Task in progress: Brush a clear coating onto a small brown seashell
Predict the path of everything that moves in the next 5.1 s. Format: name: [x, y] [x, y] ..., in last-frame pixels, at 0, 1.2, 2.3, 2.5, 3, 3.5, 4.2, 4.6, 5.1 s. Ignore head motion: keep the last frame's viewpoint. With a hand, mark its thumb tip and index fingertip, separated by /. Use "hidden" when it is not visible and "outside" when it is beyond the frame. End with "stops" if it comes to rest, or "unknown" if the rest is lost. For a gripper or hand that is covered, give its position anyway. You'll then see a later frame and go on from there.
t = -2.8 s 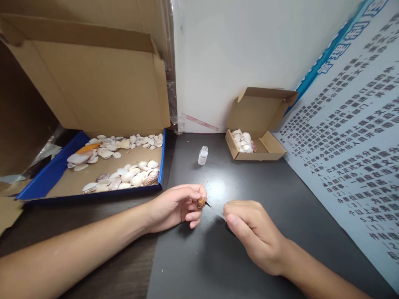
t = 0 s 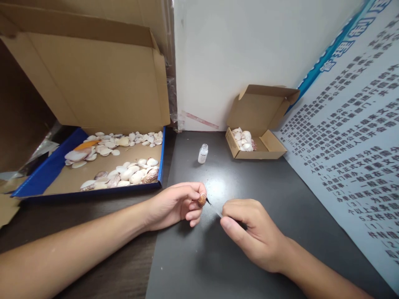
right hand: [219, 222]/[245, 235] [220, 222]/[246, 238] [221, 223]/[244, 238] [220, 219]/[243, 236] [221, 223]/[240, 239] [224, 218]/[244, 239] [223, 216]/[242, 238] [223, 219]/[241, 240] [222, 220]/[238, 242]

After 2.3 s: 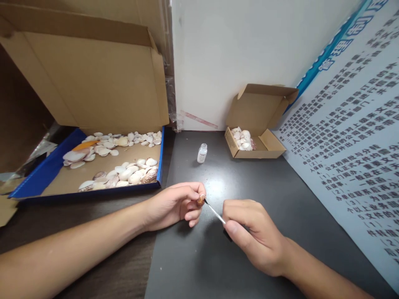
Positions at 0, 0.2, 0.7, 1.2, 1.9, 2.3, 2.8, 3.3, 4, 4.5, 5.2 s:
right hand: [220, 222]/[243, 238] [219, 218]/[242, 236] [220, 222]/[239, 238] [223, 218]/[243, 238] [222, 216]/[241, 238] [222, 219]/[240, 239] [221, 220]/[237, 241] [220, 221]/[240, 241] [224, 220]/[241, 240] [224, 214]/[240, 236] [223, 218]/[240, 239]

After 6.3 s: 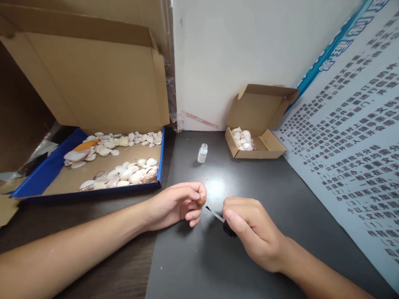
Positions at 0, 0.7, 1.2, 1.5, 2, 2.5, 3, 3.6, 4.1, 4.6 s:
small brown seashell: [202, 199] [202, 200] [203, 199] [202, 199] [202, 197] [200, 191] stops
black cap with applicator brush: [222, 220] [222, 217] [222, 214] [222, 221] [219, 214] [219, 199] [224, 197] [223, 201] stops
left hand: [202, 199]/[199, 202] [203, 198]/[200, 202] [204, 198]/[199, 202] [204, 197]/[200, 201] [204, 195]/[200, 200] [201, 188]/[197, 194] [203, 190]/[199, 197] [202, 193]/[200, 196] stops
right hand: [224, 213]/[243, 236] [226, 211]/[239, 237] [226, 205]/[242, 232] [227, 212]/[243, 236] [219, 204]/[227, 235] [218, 201]/[230, 207] [224, 202]/[237, 202] [225, 206]/[237, 205] [226, 209]/[236, 205] [225, 207]/[232, 204]

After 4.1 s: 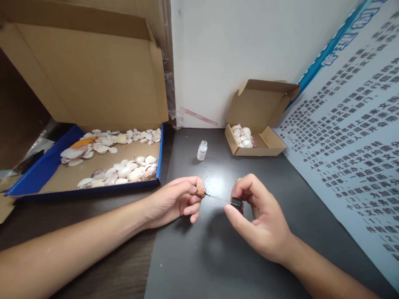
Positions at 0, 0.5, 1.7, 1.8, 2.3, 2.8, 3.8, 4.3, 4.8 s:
black cap with applicator brush: [226, 200] [225, 200] [213, 202] [215, 201] [219, 199] [222, 199] [227, 191] [223, 196] [224, 200]
right hand: [226, 206]/[236, 202] [225, 205]/[232, 202] [220, 205]/[219, 222] [222, 201]/[222, 220] [226, 206]/[225, 218] [224, 205]/[228, 216] [227, 194]/[229, 205] [228, 201]/[231, 213] [225, 205]/[228, 217]

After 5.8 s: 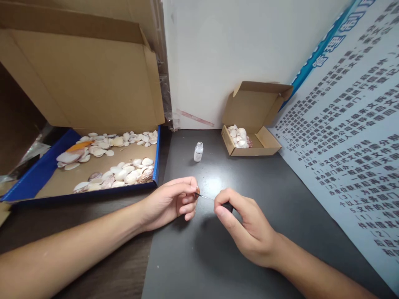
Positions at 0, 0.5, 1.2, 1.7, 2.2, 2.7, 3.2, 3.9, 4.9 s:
right hand: [216, 211]/[219, 220] [215, 211]/[220, 222] [219, 204]/[223, 216] [219, 203]/[222, 214] [219, 202]/[222, 213] [219, 201]/[224, 214] [222, 199]/[225, 213] [215, 208]/[221, 221] [220, 208]/[223, 221]

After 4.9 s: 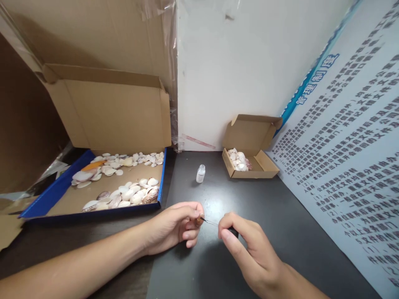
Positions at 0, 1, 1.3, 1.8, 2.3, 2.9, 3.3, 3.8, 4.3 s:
small brown seashell: [199, 220] [200, 219] [200, 219] [199, 216] [201, 215] [201, 218] [201, 219] [202, 216] [210, 226]
black cap with applicator brush: [219, 226] [223, 224] [222, 224] [218, 224] [220, 223] [222, 225] [222, 225] [223, 221] [221, 213]
left hand: [202, 216]/[198, 220] [201, 216]/[197, 220] [202, 215]/[197, 220] [201, 214]/[199, 216] [203, 215]/[201, 217] [206, 216]/[200, 219] [205, 215]/[200, 218] [205, 215]/[202, 218] [214, 230]/[208, 232]
right hand: [222, 231]/[225, 246] [223, 227]/[226, 240] [223, 230]/[225, 241] [221, 233]/[221, 243] [220, 230]/[223, 242] [222, 231]/[225, 243] [223, 229]/[226, 242] [222, 227]/[225, 239] [210, 232]/[210, 225]

